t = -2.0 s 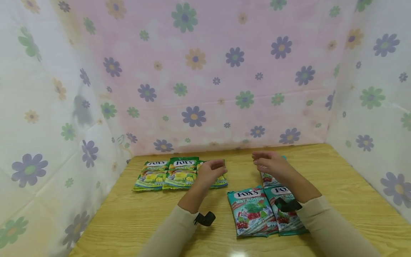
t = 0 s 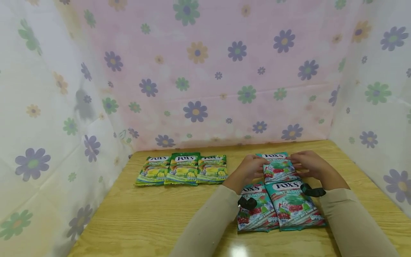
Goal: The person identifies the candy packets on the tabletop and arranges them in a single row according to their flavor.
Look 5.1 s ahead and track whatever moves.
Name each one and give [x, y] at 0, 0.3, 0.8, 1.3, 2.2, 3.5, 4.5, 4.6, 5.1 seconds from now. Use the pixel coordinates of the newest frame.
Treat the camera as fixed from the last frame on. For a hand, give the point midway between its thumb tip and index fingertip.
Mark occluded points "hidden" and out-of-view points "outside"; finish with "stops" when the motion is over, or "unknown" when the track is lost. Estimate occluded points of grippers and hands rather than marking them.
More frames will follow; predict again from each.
teal Fox's mint candy packet: [277, 168] [278, 168] [278, 165] [270, 162] [251, 160] [243, 165] stops
left hand: [263, 160] [264, 158] [264, 155] [251, 151] [232, 150] [224, 156] stops
right hand: [284, 156] [284, 155] [284, 151] [278, 147] [260, 149] [251, 156] stops

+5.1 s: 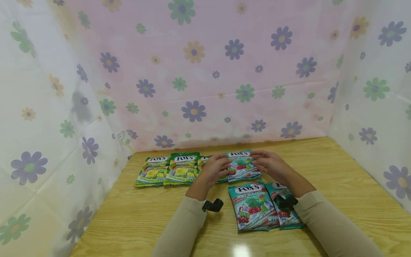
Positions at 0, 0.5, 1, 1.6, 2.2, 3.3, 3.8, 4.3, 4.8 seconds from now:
teal Fox's mint candy packet: [252, 206] [252, 206] [252, 206] [252, 206] [254, 206] [253, 203] [256, 193] [261, 180] [267, 167]
left hand: [225, 156] [224, 161] [222, 174] [223, 187] [229, 197] [232, 195] [232, 186] [239, 173] [246, 163]
right hand: [249, 156] [254, 163] [259, 177] [262, 181] [259, 192] [257, 193] [259, 182] [267, 169] [275, 158]

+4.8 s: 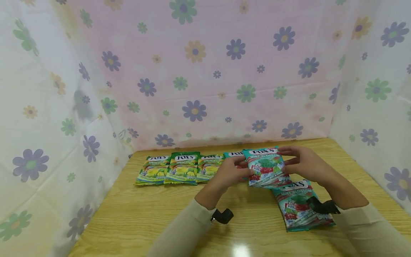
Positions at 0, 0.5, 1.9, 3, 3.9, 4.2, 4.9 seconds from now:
teal Fox's mint candy packet: [267, 167] [275, 158] [278, 163] stops
left hand: [246, 163] [255, 155] [261, 161] [262, 162] [263, 160] [263, 160] [269, 161]
right hand: [275, 159] [283, 149] [287, 156] [286, 159] [285, 160] [285, 160] [297, 157]

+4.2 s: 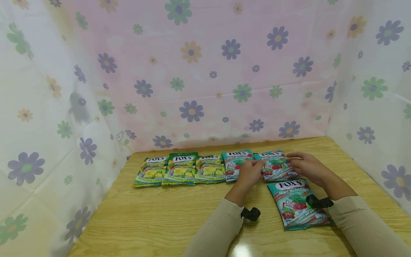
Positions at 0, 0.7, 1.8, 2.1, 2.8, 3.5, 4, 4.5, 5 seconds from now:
teal Fox's mint candy packet: [298, 204] [298, 204] [298, 204] [298, 204] [299, 204] [304, 201] [309, 194] [314, 183] [312, 169]
left hand: [261, 159] [266, 161] [269, 192] [276, 205] [279, 204] [285, 203] [290, 198] [294, 183] [292, 168]
right hand: [282, 159] [294, 156] [312, 181] [308, 186] [308, 191] [309, 189] [315, 180] [321, 168] [318, 155]

